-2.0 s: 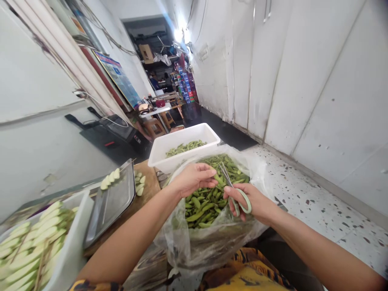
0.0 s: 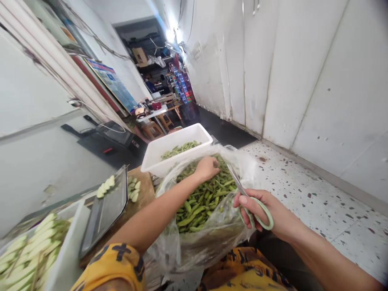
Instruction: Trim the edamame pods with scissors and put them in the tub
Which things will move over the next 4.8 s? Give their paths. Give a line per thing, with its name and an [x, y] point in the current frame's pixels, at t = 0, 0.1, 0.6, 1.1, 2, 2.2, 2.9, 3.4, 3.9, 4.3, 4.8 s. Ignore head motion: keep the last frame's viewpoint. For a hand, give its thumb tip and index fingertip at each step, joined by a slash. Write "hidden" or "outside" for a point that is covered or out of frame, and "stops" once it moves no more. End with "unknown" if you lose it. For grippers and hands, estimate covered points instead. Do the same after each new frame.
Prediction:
scissors with pale green handles: [246, 198] [244, 197] [221, 193] [217, 200] [218, 200] [236, 199] [251, 201] [221, 198] stops
green edamame pod: hidden [214, 160] [208, 173] [199, 188] [203, 181] [197, 173] hidden hidden hidden hidden hidden
green edamame pod: hidden hidden hidden hidden hidden hidden [228, 169] [204, 177] [207, 181] [198, 177] [201, 181]
left hand: [218, 169]/[217, 166] [216, 166]/[217, 164] [210, 176]/[209, 179] [204, 183]/[200, 186] [202, 179]/[195, 182] [198, 174]/[197, 171] [231, 172]/[224, 174] [205, 186]/[198, 188] [209, 186]/[206, 190] [205, 176]/[203, 177] [211, 181]/[207, 183]
right hand: [236, 195]/[235, 209] [234, 194]/[233, 208] [209, 192]/[217, 205] [202, 203]/[217, 210] [204, 202]/[215, 212] [225, 190]/[224, 204] [241, 192]/[237, 205] [207, 197]/[216, 208] [207, 199]/[222, 206] [207, 196]/[215, 207] [207, 200]/[221, 210]

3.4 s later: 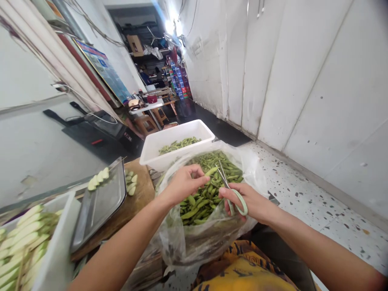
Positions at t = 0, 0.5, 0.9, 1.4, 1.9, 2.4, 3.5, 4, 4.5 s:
scissors with pale green handles: [229, 191] [229, 190] [227, 190] [228, 191] [253, 198] [266, 194] [225, 190] [224, 189] [230, 188]
left hand: [213, 179]/[205, 181] [217, 179]/[212, 184] [214, 170]/[210, 171] [220, 175]/[214, 177] [183, 141]/[183, 135] [231, 168]/[232, 166] [206, 171]/[204, 170] [210, 170]/[208, 168] [208, 163]/[208, 166]
right hand: [217, 189]/[222, 201] [214, 192]/[228, 199] [216, 189]/[221, 200] [215, 192]/[228, 203] [244, 190]/[238, 200] [259, 188]/[249, 198] [212, 194]/[226, 203] [213, 188]/[223, 200] [218, 185]/[221, 198]

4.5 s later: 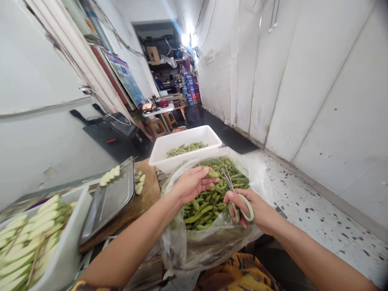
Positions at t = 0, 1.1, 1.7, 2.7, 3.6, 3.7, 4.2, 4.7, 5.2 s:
scissors with pale green handles: [235, 196] [240, 199] [273, 207] [231, 200] [232, 200] [231, 200] [231, 200] [240, 213] [278, 209]
green edamame pod: [213, 174] [212, 182] hidden hidden hidden hidden hidden hidden hidden
green edamame pod: hidden hidden hidden [213, 190] [209, 171] [212, 174] [212, 180] [173, 138] hidden
left hand: [213, 169]/[213, 171] [217, 175]/[215, 181] [241, 176]/[239, 176] [218, 184]/[215, 195] [215, 171]/[210, 173] [217, 172]/[212, 175] [222, 180]/[213, 180] [180, 140]/[176, 134] [240, 180]/[239, 181]
right hand: [223, 191]/[225, 205] [234, 191]/[231, 207] [270, 197]/[256, 210] [220, 197]/[219, 207] [222, 195]/[224, 211] [220, 195]/[224, 210] [221, 195]/[223, 211] [231, 204]/[223, 220] [274, 200]/[257, 211]

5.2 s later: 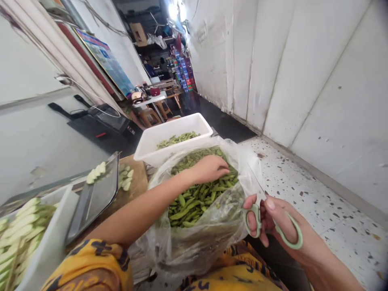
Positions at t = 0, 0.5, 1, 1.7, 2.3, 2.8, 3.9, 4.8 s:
scissors with pale green handles: [267, 207] [258, 214] [231, 207] [221, 206] [211, 189] [214, 189] [219, 192] [215, 197]
green edamame pod: hidden hidden hidden hidden [199, 179] [200, 168] hidden hidden
left hand: [231, 172]/[230, 173] [214, 185]/[221, 184] [197, 169]/[201, 169] [195, 167]/[201, 170] [202, 173]/[207, 181] [203, 165]/[202, 167] [197, 172]/[199, 173] [204, 175]/[201, 186]
right hand: [262, 197]/[245, 207] [252, 210]/[240, 219] [224, 205]/[220, 214] [213, 200]/[212, 208] [199, 186]/[207, 197] [203, 186]/[208, 196] [211, 185]/[211, 197] [203, 194]/[210, 205]

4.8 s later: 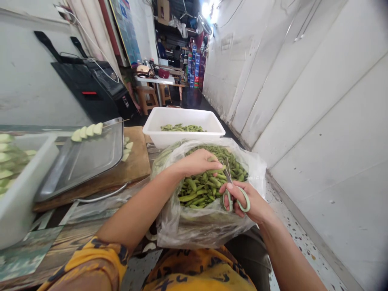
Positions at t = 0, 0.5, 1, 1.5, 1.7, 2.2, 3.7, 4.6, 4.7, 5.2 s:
scissors with pale green handles: [232, 188] [233, 185] [235, 183] [236, 181] [240, 180] [237, 182] [231, 184] [231, 181] [233, 181] [243, 186]
green edamame pod: [220, 172] [217, 155] [226, 158] [223, 162] [210, 157] hidden hidden hidden hidden hidden
left hand: [225, 166]/[216, 175] [227, 160]/[219, 164] [226, 159]/[219, 158] [223, 164]/[223, 158] [214, 157]/[216, 154] [214, 172]/[211, 169] [225, 158]/[221, 162] [223, 157]/[220, 161] [221, 154]/[218, 159] [218, 166]/[218, 164]
right hand: [224, 182]/[222, 194] [227, 178]/[223, 191] [229, 176]/[222, 187] [228, 173]/[227, 188] [237, 172]/[228, 182] [234, 176]/[225, 185] [225, 177]/[219, 190] [228, 171]/[221, 188] [228, 173]/[223, 189] [244, 178]/[231, 189]

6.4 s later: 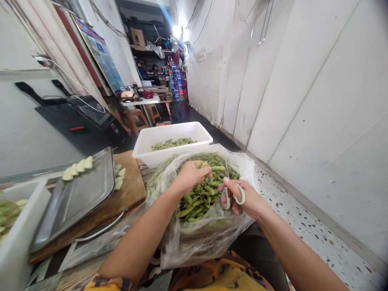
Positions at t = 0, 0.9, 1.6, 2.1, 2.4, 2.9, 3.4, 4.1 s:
scissors with pale green handles: [230, 185] [227, 182] [226, 179] [224, 187] [228, 188] [239, 187] [241, 192] [251, 198]
green edamame pod: [217, 168] [221, 170] [212, 170] [211, 171] [210, 171] [213, 178] [165, 129] hidden
left hand: [212, 168]/[210, 175] [214, 169]/[212, 175] [221, 170]/[215, 178] [217, 170]/[208, 180] [217, 174]/[210, 184] [223, 182]/[222, 182] [172, 126]/[173, 125] [220, 177]/[219, 178]
right hand: [220, 178]/[219, 191] [217, 176]/[220, 184] [216, 175]/[219, 186] [214, 186]/[222, 204] [216, 188]/[222, 199] [232, 181]/[227, 191] [232, 187]/[226, 199] [241, 194]/[239, 208]

